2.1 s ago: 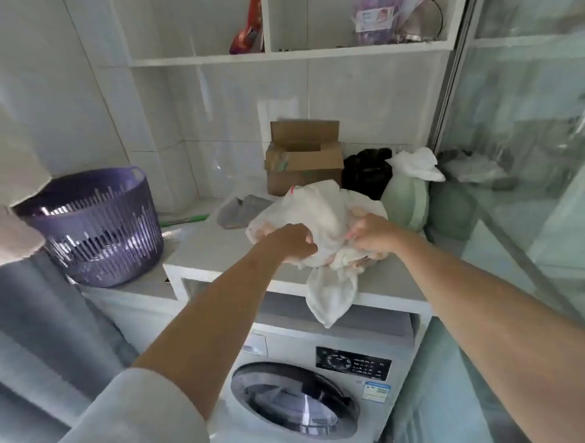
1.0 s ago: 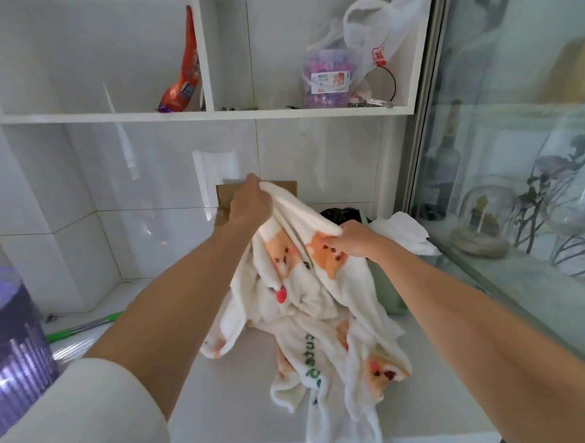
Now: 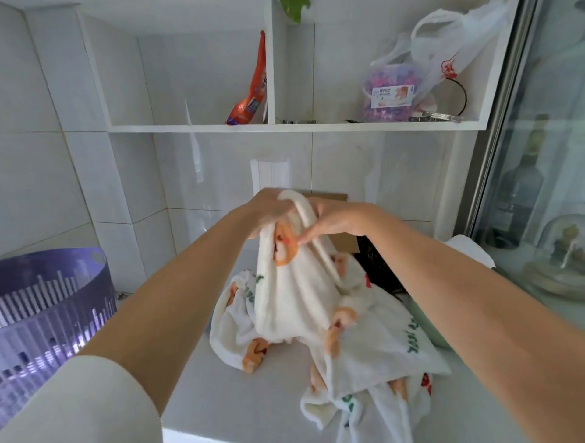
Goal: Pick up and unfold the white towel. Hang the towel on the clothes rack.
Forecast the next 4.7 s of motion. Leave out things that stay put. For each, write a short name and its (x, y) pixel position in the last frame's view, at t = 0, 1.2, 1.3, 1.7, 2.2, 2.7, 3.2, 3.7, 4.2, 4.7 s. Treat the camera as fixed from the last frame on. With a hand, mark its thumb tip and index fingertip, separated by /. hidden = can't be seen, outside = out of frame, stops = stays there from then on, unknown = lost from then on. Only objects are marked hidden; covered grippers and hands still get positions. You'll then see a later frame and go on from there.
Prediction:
white towel with bear and cherry print: (324, 315) (349, 292) (350, 296) (389, 270) (395, 370) outside hidden hidden hidden hidden
left hand: (287, 207)/(298, 208) (331, 162)/(327, 174) (326, 194)/(313, 199) (381, 197)/(388, 209) (363, 249)/(350, 273) outside unknown
right hand: (294, 248)/(294, 211) (371, 242)/(371, 241) (387, 234)/(381, 232) (421, 132)/(418, 117) (467, 209)/(472, 231) outside unknown

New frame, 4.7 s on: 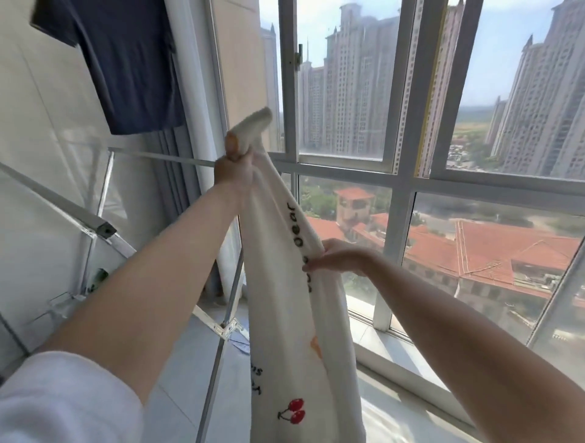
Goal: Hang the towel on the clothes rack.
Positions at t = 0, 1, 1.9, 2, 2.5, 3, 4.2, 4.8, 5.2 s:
white towel with bear and cherry print: (292, 306) (224, 255) (85, 244) (92, 259) (71, 251) (81, 256) (43, 265) (53, 262) (41, 238)
left hand: (253, 143)/(256, 156) (163, 147)/(165, 156) (8, 223)/outside (5, 252)/(4, 249) outside/(21, 312) (41, 204)/(49, 209) (34, 201)/(42, 208) (40, 189)/(60, 204) (28, 168)/(42, 175)
right hand: (304, 270)/(307, 262) (223, 141)/(221, 130) outside outside/(2, 222) (30, 298)/(34, 296) (51, 188)/(67, 187) (40, 191)/(52, 196) (76, 189)/(77, 201) (61, 158)/(75, 167)

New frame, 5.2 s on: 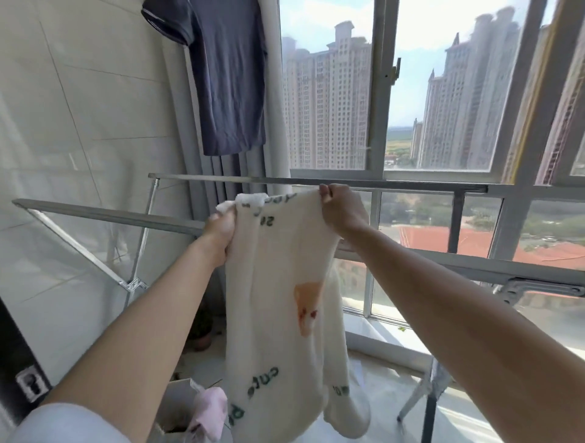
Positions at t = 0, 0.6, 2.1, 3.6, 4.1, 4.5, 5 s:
white towel with bear and cherry print: (283, 306) (256, 306) (241, 314) (250, 312) (264, 308) (259, 298) (269, 297)
left hand: (241, 202)/(247, 211) (211, 229)/(216, 236) (171, 225)/(175, 236) (304, 221)/(303, 235) (288, 201)/(295, 215) (274, 195)/(281, 203) (323, 225)/(307, 242)
right hand: (325, 184)/(320, 196) (290, 212)/(298, 227) (227, 228)/(230, 226) (323, 277)/(312, 275) (295, 217)/(287, 235) (311, 215)/(314, 211) (409, 220)/(407, 225)

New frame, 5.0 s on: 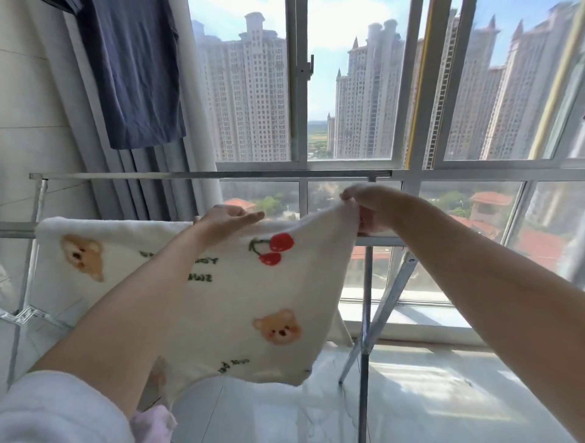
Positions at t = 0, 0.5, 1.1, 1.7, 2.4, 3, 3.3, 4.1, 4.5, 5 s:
white towel with bear and cherry print: (215, 292) (221, 310) (249, 302) (247, 304) (269, 316) (290, 308) (292, 305) (289, 303) stops
left hand: (264, 212)/(248, 232) (255, 211)/(256, 213) (321, 195)/(313, 208) (334, 219)/(335, 220) (335, 231)/(330, 236) (356, 307)/(349, 303) (378, 315)/(358, 317) (351, 390)/(347, 394) (360, 425)/(358, 439) (382, 401)/(358, 383)
right hand: (339, 201)/(338, 206) (395, 201)/(397, 203) (358, 182)/(365, 186) (348, 221)/(345, 218) (384, 227)/(369, 229) (375, 306)/(366, 297) (364, 322)/(358, 324) (377, 375)/(388, 381) (375, 379)/(372, 381) (380, 411)/(368, 408)

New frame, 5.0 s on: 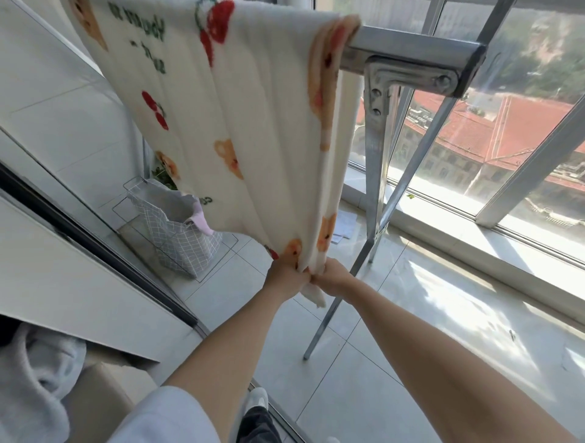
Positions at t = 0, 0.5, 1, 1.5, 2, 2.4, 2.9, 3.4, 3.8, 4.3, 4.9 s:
white towel with bear and cherry print: (233, 128) (243, 141) (240, 144) (244, 137) (228, 125) (228, 125) (174, 121) (157, 92) (151, 89) (170, 100) (154, 100)
left hand: (312, 271)/(304, 248) (290, 272)/(279, 281) (313, 284)/(308, 283) (329, 299)/(318, 285) (247, 223)/(253, 225) (117, 95)/(128, 104) (56, 9)/(64, 10) outside/(82, 1) outside/(54, 2) outside/(60, 6) outside
right hand: (309, 277)/(306, 271) (341, 295)/(337, 294) (330, 303)/(324, 306) (324, 310)/(318, 309) (254, 257)/(255, 261) (131, 69)/(126, 70) outside outside outside outside outside

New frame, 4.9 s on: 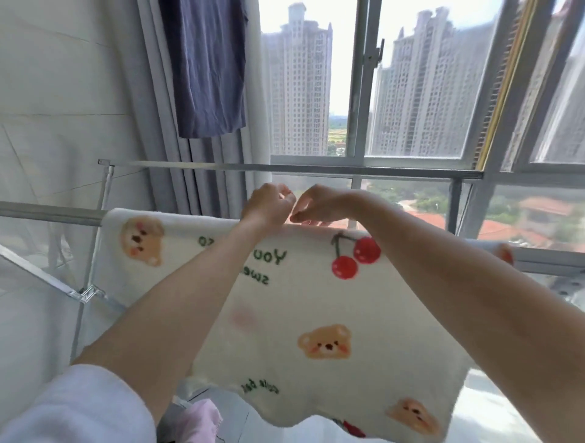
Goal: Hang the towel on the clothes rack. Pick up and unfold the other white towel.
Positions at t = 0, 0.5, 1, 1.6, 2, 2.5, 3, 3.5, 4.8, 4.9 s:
white towel with bear and cherry print: (283, 315) (339, 326) (381, 346) (366, 336) (367, 336) (406, 303) hidden hidden hidden hidden
left hand: (292, 195)/(293, 197) (471, 231)/(445, 246) (491, 263)/(482, 242) (491, 230)/(459, 239) (479, 236)/(461, 248) outside outside outside outside outside
right hand: (292, 218)/(295, 218) (481, 245)/(482, 256) (504, 273)/(478, 239) (486, 235)/(478, 241) (494, 259)/(487, 258) outside outside outside unknown

